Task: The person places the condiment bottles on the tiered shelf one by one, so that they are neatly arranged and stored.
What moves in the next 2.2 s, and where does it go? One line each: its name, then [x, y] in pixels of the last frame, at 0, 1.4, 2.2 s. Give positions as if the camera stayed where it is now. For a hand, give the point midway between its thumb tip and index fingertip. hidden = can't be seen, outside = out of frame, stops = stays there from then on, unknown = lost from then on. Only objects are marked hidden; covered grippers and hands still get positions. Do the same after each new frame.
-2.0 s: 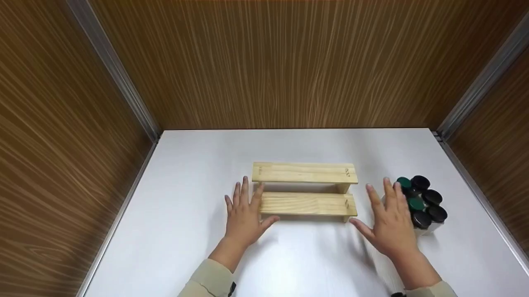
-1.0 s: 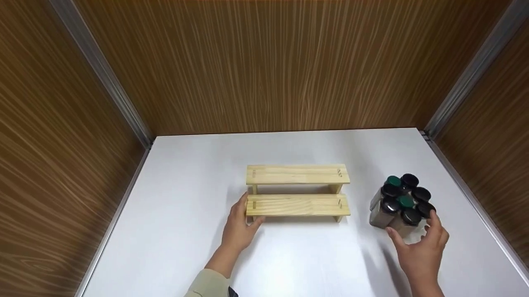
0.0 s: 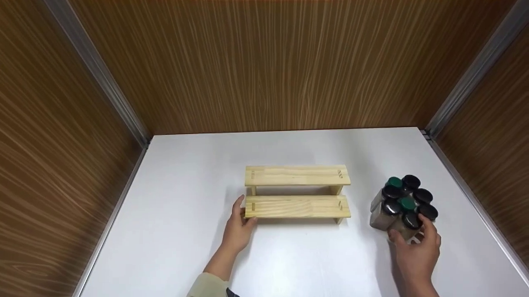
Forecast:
black-capped bottle of tan spice: [405, 226] [390, 229] [369, 208]
right hand: [411, 221] [400, 222] [381, 203]

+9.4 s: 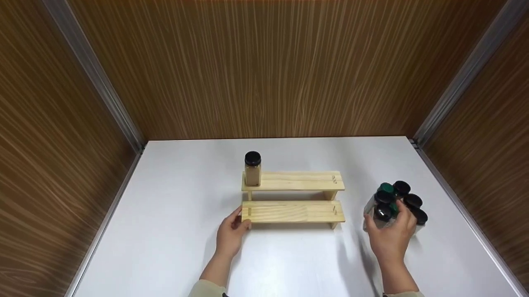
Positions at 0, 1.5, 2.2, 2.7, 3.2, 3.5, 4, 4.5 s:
black-capped bottle of dark brown spice: [378, 217] [379, 220] [375, 221] [368, 209] [359, 199] [350, 193] [332, 182] [319, 175]
right hand: [386, 206] [383, 214] [378, 217] [371, 204] [363, 194] [353, 189] [335, 177] [321, 170]

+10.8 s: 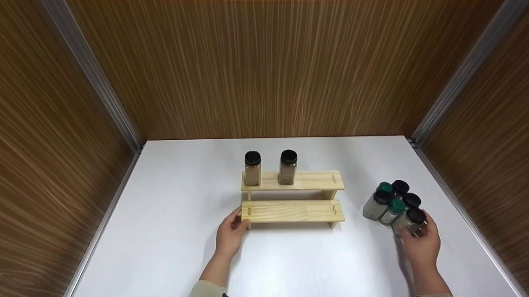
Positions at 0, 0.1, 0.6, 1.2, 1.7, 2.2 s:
black-capped bottle of pale gray seasoning: [408, 223] [409, 223] [407, 226] [399, 231] [384, 225] [369, 211]
right hand: [417, 217] [416, 217] [411, 221] [404, 225] [389, 219] [372, 207]

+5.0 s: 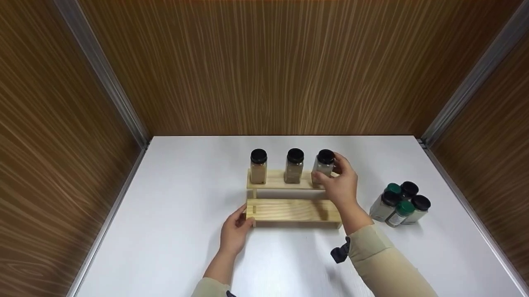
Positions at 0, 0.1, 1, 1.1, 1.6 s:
right hand: [326, 161] [326, 161] [344, 160] [349, 158] [379, 157]

